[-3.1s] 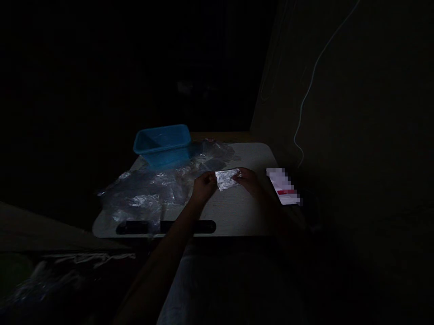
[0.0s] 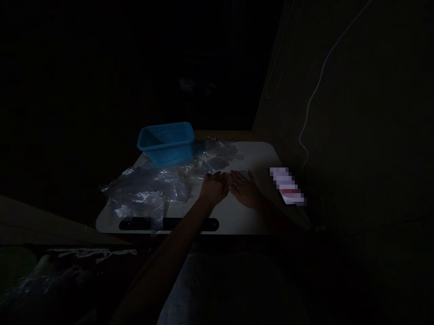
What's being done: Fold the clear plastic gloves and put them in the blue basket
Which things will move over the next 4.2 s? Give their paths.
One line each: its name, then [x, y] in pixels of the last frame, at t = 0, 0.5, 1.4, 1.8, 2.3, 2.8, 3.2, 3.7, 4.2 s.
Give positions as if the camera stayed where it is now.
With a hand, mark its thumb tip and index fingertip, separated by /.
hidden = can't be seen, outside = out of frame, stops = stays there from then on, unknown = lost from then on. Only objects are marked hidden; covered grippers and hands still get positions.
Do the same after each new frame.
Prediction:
clear plastic glove: [229, 179] [231, 178] [234, 179] [234, 179] [235, 174] [235, 166] [219, 149] [183, 135] hidden
blue plastic basket: [167, 143] [167, 143] [167, 143] [167, 143] [167, 143] [167, 143] [170, 145] [173, 147] [175, 147]
left hand: [227, 185]/[229, 177] [227, 184]/[229, 177] [227, 184]/[228, 177] [227, 185]/[228, 177] [228, 182]/[228, 176] [214, 172]/[220, 165] [154, 138]/[149, 133] [154, 153]/[154, 147] [157, 157]/[152, 149]
right hand: [230, 186]/[227, 177] [233, 182]/[235, 174] [239, 169]/[238, 172] [239, 172]/[237, 167] [243, 169]/[241, 162] [241, 160]/[239, 157] [223, 142]/[223, 140] [191, 130]/[191, 129] unknown

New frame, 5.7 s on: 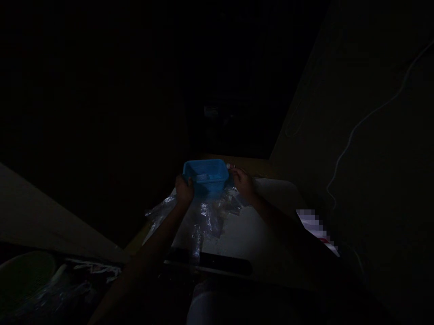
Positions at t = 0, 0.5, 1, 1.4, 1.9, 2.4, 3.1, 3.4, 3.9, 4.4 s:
clear plastic glove: hidden [251, 199] [249, 199] [250, 201] [250, 205] [252, 209] [259, 209] [266, 217] [273, 215] [273, 216]
left hand: [191, 177]/[187, 173] [244, 204]/[246, 198] [242, 204]/[241, 196] [240, 204]/[242, 205] [242, 201]/[243, 199] [243, 203]/[246, 201] [251, 205]/[252, 197] [246, 203]/[249, 197] [255, 203]/[250, 201] [260, 209]/[256, 206]
right hand: [235, 175]/[228, 171] [260, 205]/[253, 198] [261, 204]/[255, 197] [260, 204]/[255, 197] [258, 203]/[254, 197] [257, 202]/[253, 202] [261, 198]/[257, 197] [271, 197]/[265, 196] [280, 191]/[278, 188] [282, 209]/[279, 208]

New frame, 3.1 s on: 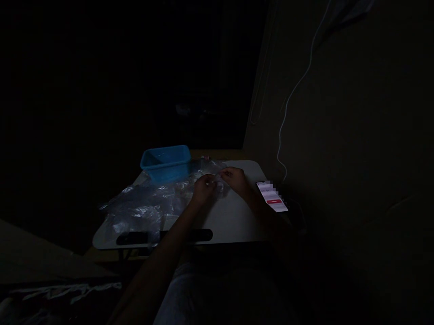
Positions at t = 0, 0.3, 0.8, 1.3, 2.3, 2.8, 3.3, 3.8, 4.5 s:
clear plastic glove: [219, 184] [223, 188] [224, 182] [226, 183] [227, 200] [224, 205] stops
left hand: [214, 183]/[215, 176] [207, 181]/[210, 176] [207, 174]/[205, 175] [214, 179]/[213, 180] [224, 220]/[228, 214] [212, 212]/[210, 203] [219, 211]/[215, 198] [219, 199]/[216, 191] [216, 199]/[213, 190]
right hand: [221, 174]/[217, 174] [227, 170]/[222, 170] [233, 162]/[231, 161] [236, 178]/[235, 179] [236, 205]/[230, 197] [232, 208]/[233, 195] [233, 208]/[234, 196] unknown

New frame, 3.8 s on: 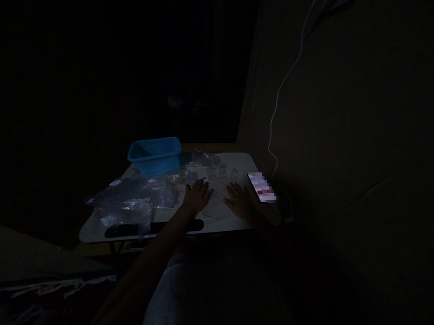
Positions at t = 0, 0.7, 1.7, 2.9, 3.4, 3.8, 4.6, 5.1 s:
clear plastic glove: [217, 194] [217, 194] [216, 195] [215, 173] [222, 182] [222, 178] [218, 163] [216, 183]
left hand: [211, 191]/[209, 184] [208, 191]/[205, 183] [197, 184]/[199, 177] [222, 174]/[206, 157] [199, 171]/[201, 171] [208, 168]/[209, 169] [205, 150]/[203, 150] [210, 197]/[210, 198]

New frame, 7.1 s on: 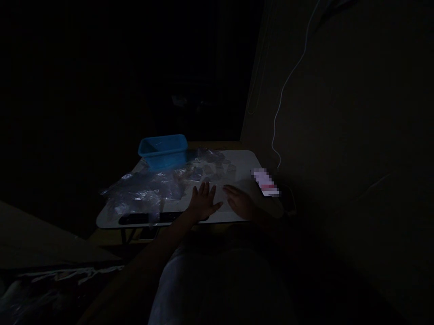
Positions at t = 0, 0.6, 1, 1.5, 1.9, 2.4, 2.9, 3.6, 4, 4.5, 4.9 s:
right hand: [230, 195]/[223, 186] [232, 184]/[231, 177] [221, 176]/[218, 172] [222, 178]/[218, 177] [221, 178]/[217, 179] [221, 178]/[217, 178] [221, 178]/[218, 175] [217, 178]/[212, 178] [218, 178]/[213, 174] [219, 175]/[214, 171] [219, 171]/[218, 171]

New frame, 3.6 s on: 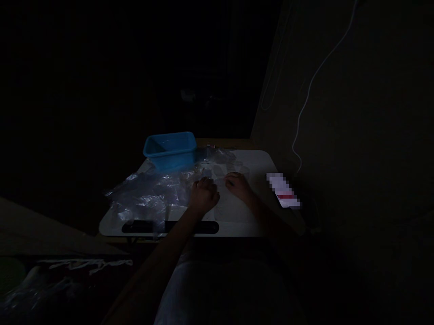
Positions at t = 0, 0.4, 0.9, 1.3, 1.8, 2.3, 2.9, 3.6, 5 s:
right hand: [227, 182]/[222, 181] [228, 181]/[222, 177] [229, 179]/[224, 174] [230, 174]/[228, 174] [229, 181]/[223, 179] [228, 182]/[223, 182] [227, 183]/[224, 185] [219, 186]/[216, 181] [234, 196]/[233, 185]

